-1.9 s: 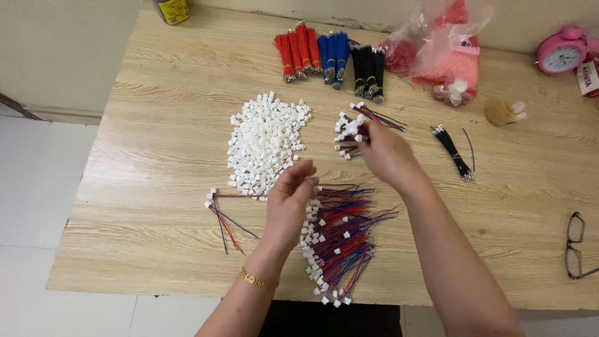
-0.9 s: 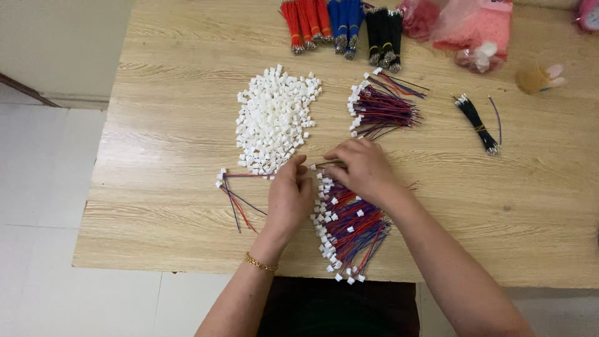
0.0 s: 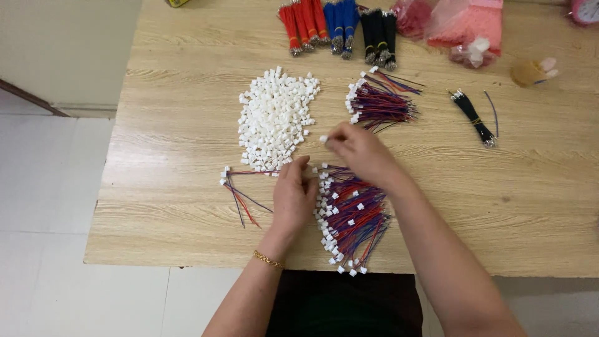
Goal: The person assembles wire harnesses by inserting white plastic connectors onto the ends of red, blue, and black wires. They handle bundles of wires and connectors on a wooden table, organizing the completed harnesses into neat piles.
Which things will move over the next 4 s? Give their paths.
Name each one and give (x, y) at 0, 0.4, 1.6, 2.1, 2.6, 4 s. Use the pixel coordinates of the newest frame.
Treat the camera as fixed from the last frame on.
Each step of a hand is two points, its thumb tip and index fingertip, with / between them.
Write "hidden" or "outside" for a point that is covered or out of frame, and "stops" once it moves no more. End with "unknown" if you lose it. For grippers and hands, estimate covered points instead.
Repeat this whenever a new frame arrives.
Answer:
three-wire harness with white connector: (334, 140) (362, 145) hidden hidden hidden hidden
three-wire harness with white connector: hidden hidden (329, 169) (343, 168) (347, 151) (364, 112)
left hand: (313, 182)/(307, 159) (316, 178)/(318, 172) (307, 175)/(309, 165) (312, 187)/(316, 181) (334, 170)/(326, 152) (318, 174)/(320, 166)
right hand: (330, 143)/(328, 144) (351, 154)/(356, 143) (356, 136)/(356, 129) (345, 172)/(347, 167) (348, 161)/(350, 153) (359, 128)/(357, 111)

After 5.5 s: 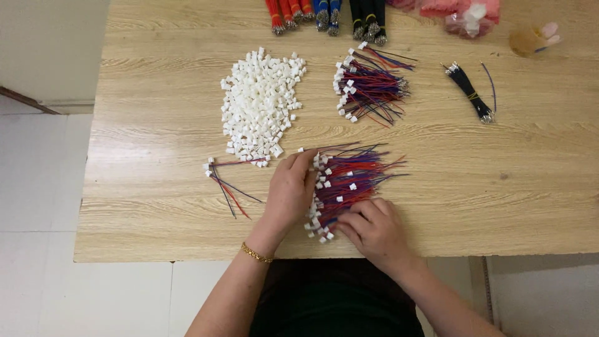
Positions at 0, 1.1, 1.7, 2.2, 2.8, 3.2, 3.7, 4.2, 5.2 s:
pile of red and blue wires with white connectors: (344, 190) (351, 175) stops
bundle of black wires: (470, 93) (475, 87) (463, 89) (354, 140) (344, 166) (340, 183) (333, 162) (318, 174) (390, 203)
yellow rubber band: (473, 96) (478, 93) (464, 97) (348, 145) (337, 174) (332, 189) (337, 173) (312, 180) (360, 211)
left hand: (314, 173)/(316, 151) (289, 199)/(296, 187) (349, 184)/(356, 166) (349, 157)/(360, 141) (340, 185)/(349, 176) (336, 200)/(346, 180) (316, 183)/(323, 163) (311, 184)/(325, 162) (362, 220)/(375, 183)
right hand: (335, 225)/(339, 219) (480, 104)/(481, 98) (456, 108)/(463, 101) (383, 144)/(389, 135) (346, 175)/(350, 174) (340, 190)/(343, 191) (364, 190)/(366, 193) (352, 177)/(350, 167) (366, 215)/(371, 221)

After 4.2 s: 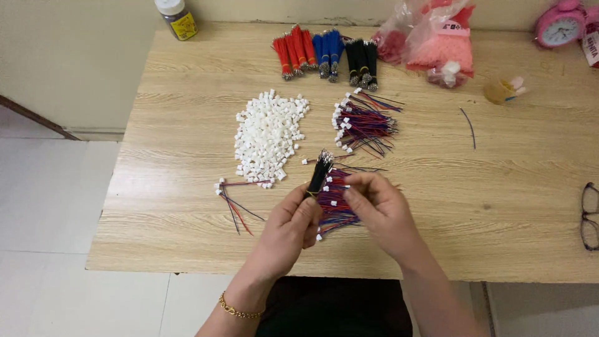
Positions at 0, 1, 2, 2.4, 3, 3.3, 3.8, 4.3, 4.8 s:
bundle of black wires: (316, 183) (379, 207) (441, 178) (456, 171) (452, 169) (449, 176) stops
small bunch of black wires: hidden hidden hidden hidden hidden (459, 160) (441, 155) (369, 177) (371, 180)
yellow rubber band: (312, 194) (351, 223) hidden hidden hidden hidden hidden hidden hidden
red and blue wire pair with white connector: (319, 159) (319, 159) (319, 159) (319, 159) (324, 156) (329, 155) (342, 162) (346, 174) (346, 176)
left hand: (311, 198)/(324, 181) (355, 232)/(367, 201) (372, 246)/(391, 208) (312, 166)/(319, 149) (307, 163)/(308, 153) (309, 160)/(315, 154) (335, 168)/(338, 162) (339, 174)/(342, 167) (343, 178)/(346, 175)
right hand: (346, 195)/(345, 186) (359, 228)/(363, 234) (380, 248)/(376, 246) (450, 185)/(456, 180) (437, 175)/(442, 169) (458, 164)/(461, 163) (424, 153)/(425, 148) (350, 178)/(349, 173) (351, 180)/(350, 176)

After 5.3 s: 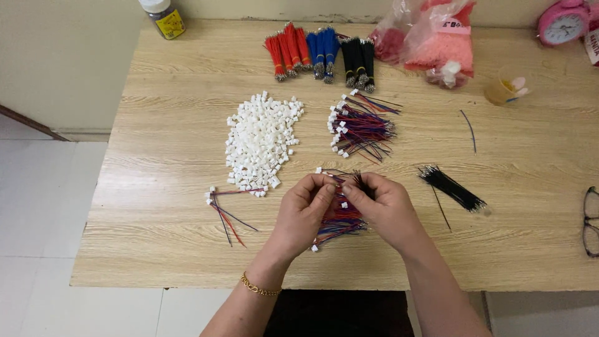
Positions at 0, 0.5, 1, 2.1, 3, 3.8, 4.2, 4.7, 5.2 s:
small bunch of black wires: (364, 186) (363, 191) (360, 191) (358, 193) (352, 177) (394, 143) (418, 124) (359, 176) (358, 176)
red and blue wire pair with white connector: (339, 187) (332, 187) (336, 190) (339, 192) (333, 175) (370, 99) hidden hidden hidden
red and blue wire pair with white connector: hidden hidden hidden hidden hidden hidden (344, 168) (334, 176) (333, 178)
left hand: (334, 189)/(338, 189) (321, 186)/(324, 179) (325, 188)/(327, 182) (331, 192)/(331, 186) (327, 180)/(328, 175) (319, 176)/(323, 169) (324, 178)/(325, 173) (327, 175)/(330, 172) (325, 178)/(328, 180)
right hand: (345, 189)/(342, 187) (342, 188)/(344, 185) (341, 192)/(347, 185) (341, 194)/(344, 192) (339, 175)/(342, 179) (375, 111)/(371, 107) (412, 128)/(403, 125) (337, 178)/(336, 175) (338, 177)/(337, 178)

